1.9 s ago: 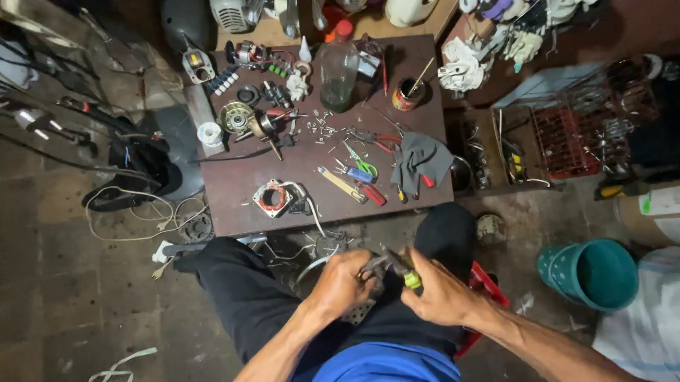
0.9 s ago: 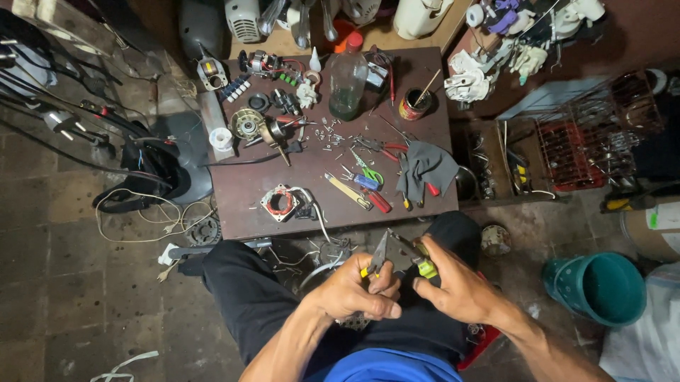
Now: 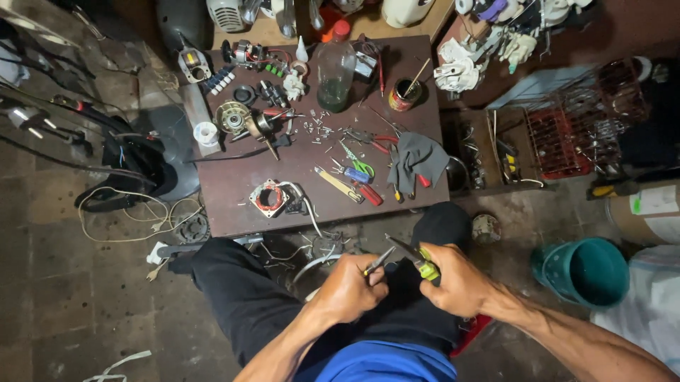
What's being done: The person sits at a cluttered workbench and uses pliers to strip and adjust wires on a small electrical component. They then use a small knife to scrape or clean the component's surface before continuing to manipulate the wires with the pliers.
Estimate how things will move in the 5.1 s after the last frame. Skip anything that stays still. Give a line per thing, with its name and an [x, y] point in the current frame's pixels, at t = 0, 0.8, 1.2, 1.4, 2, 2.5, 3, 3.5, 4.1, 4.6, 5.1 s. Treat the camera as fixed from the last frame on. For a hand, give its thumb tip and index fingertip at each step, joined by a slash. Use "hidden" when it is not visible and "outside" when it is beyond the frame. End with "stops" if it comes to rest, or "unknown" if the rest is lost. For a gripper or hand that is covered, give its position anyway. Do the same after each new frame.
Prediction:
yellow-handled needle-nose pliers: [372, 267] [362, 225] [363, 225] [363, 226] [348, 239] [314, 235] [341, 213] [370, 227] [358, 226] [363, 226] [371, 230]
lime-green and black-handled pliers: [424, 265] [415, 247] [410, 249] [409, 248] [393, 182] [376, 182] stops
small motor stator with copper coils and wires: [269, 197] [269, 197] [269, 197] [269, 197] [269, 197] [269, 197] [269, 197] [267, 198] [296, 242] [310, 257] [322, 256]
left hand: [376, 286]/[364, 282] [397, 269]/[359, 247] [397, 268]/[361, 247] [395, 271]/[361, 249] [349, 216]/[348, 222] [288, 225]/[309, 221] [287, 229]/[279, 217] [274, 217]/[234, 184] [295, 258]/[255, 242] [296, 293]/[266, 264] [312, 292]/[278, 240]
right hand: [425, 279]/[434, 274] [398, 264]/[390, 235] [392, 261]/[386, 237] [390, 263]/[386, 235] [386, 194]/[402, 181] [332, 221]/[329, 206] [339, 224]/[330, 220] [364, 238]/[356, 233] [333, 247]/[336, 228] [338, 249]/[340, 235] [342, 257]/[341, 235]

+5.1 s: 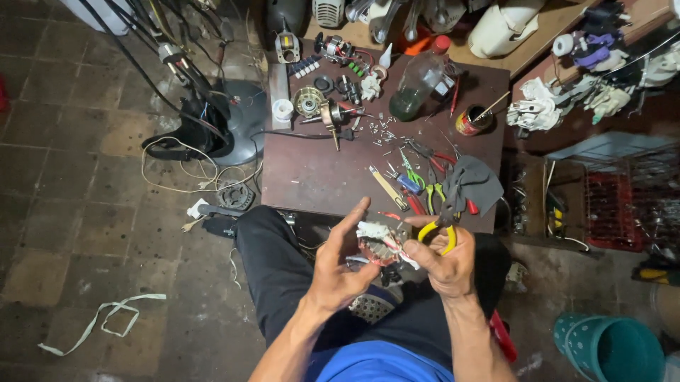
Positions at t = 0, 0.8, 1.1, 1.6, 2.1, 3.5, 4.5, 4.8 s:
yellow-handled needle-nose pliers: [441, 227] [476, 236] [526, 286] [490, 267] [469, 252] [461, 255] [471, 265] [473, 265]
small motor stator with copper coils and wires: [379, 242] [393, 247] [396, 245] [391, 237] [378, 228] [378, 229] [392, 241] [393, 242]
left hand: [381, 264]/[360, 209] [409, 269]/[380, 224] [399, 251]/[384, 224] [408, 259]/[380, 215] [390, 248]/[364, 206] [393, 251]/[365, 206] [396, 249]/[382, 220] [398, 252]/[385, 222]
right hand: [407, 245]/[409, 225] [430, 255]/[437, 236] [451, 273]/[488, 265] [451, 257]/[464, 244] [494, 257]/[466, 214] [493, 261]/[452, 218] [485, 275]/[460, 241] [484, 276]/[462, 240]

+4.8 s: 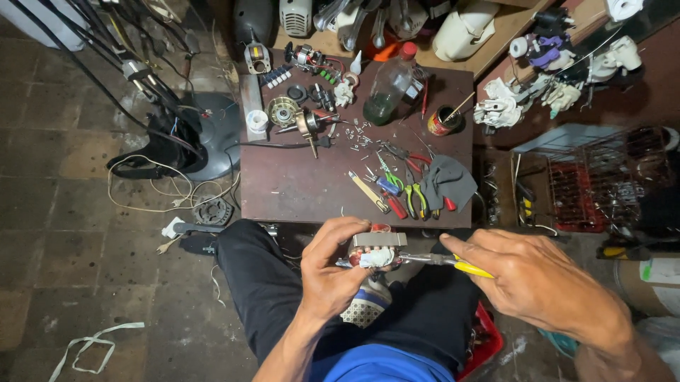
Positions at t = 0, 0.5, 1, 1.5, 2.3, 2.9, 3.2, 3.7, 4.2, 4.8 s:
right hand: [466, 271]/[442, 239] [466, 271]/[443, 238] [469, 269]/[447, 230] [447, 276]/[438, 233] [448, 275]/[439, 232] [448, 279]/[436, 236] [449, 278]/[438, 235] [452, 278]/[442, 232] [454, 273]/[445, 231] [458, 272]/[449, 231]

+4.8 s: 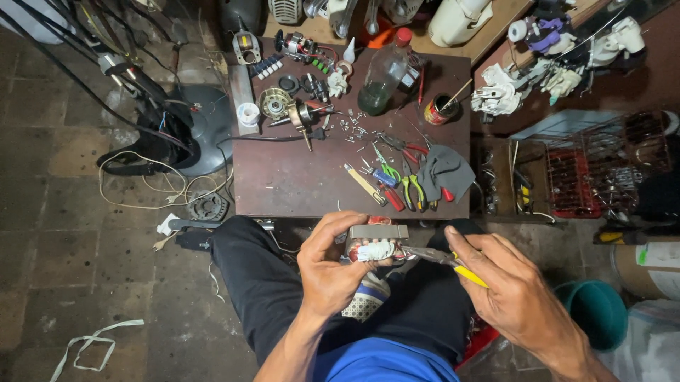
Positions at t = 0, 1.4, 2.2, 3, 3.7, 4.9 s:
yellow-handled needle-nose pliers: [455, 263] [456, 273] [459, 278] [470, 270] stops
small motor stator with copper coils and wires: [377, 240] [377, 244] [381, 247] [384, 257] stops
left hand: [391, 260]/[365, 219] [391, 266]/[365, 221] [393, 269]/[368, 225] [392, 266]/[383, 230] stops
right hand: [457, 268]/[448, 228] [453, 283]/[435, 257] [458, 287]/[445, 304] [485, 259]/[471, 247] [484, 252]/[472, 250] [480, 246]/[471, 252]

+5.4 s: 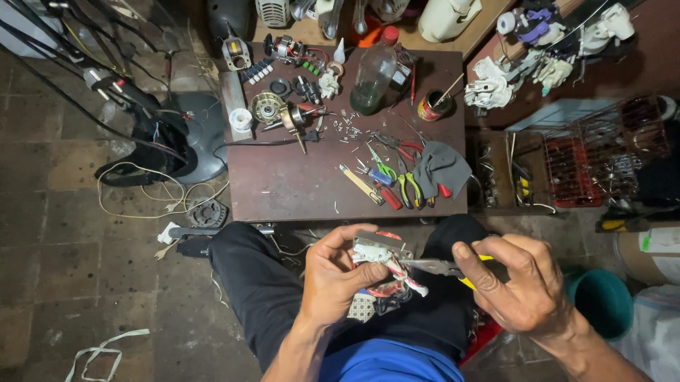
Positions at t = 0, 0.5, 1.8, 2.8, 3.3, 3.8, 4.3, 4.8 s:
yellow-handled needle-nose pliers: [460, 270] [466, 268] [467, 275] stops
left hand: [388, 271]/[376, 230] [392, 273]/[377, 232] [399, 280]/[380, 235] stops
right hand: [477, 257]/[461, 246] [492, 260]/[467, 242] [483, 257]/[473, 252] [488, 261]/[467, 251] [485, 262]/[474, 253] [484, 263]/[474, 253] [485, 254]/[471, 252] [501, 272]/[471, 253]

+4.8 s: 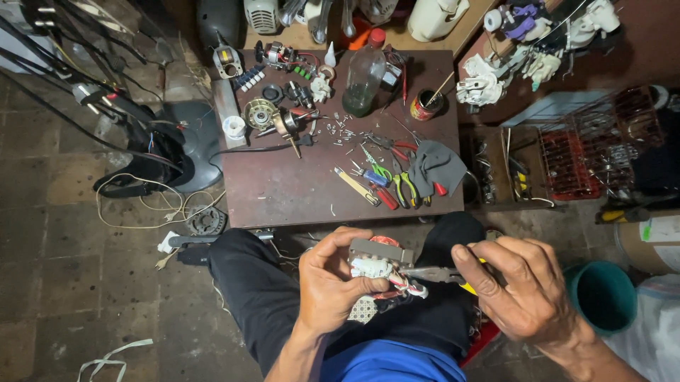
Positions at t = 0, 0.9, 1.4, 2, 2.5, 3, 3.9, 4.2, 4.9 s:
yellow-handled needle-nose pliers: [459, 276] [462, 276] [465, 274] [465, 275] [466, 278] [468, 286] [472, 289] [471, 293] [474, 285]
left hand: [391, 284]/[372, 237] [392, 284]/[372, 234] [393, 282]/[373, 236] [395, 284]/[374, 237] [396, 285]/[375, 237] [399, 288]/[376, 237] [404, 289]/[379, 236] [403, 292]/[378, 238] [389, 284]/[375, 239]
right hand: [490, 270]/[460, 251] [469, 273]/[453, 241] [492, 267]/[458, 246] [490, 262]/[456, 245] [481, 269]/[453, 249] [480, 289]/[451, 258] [488, 302]/[467, 312] [478, 304]/[443, 299] [511, 285]/[472, 264]

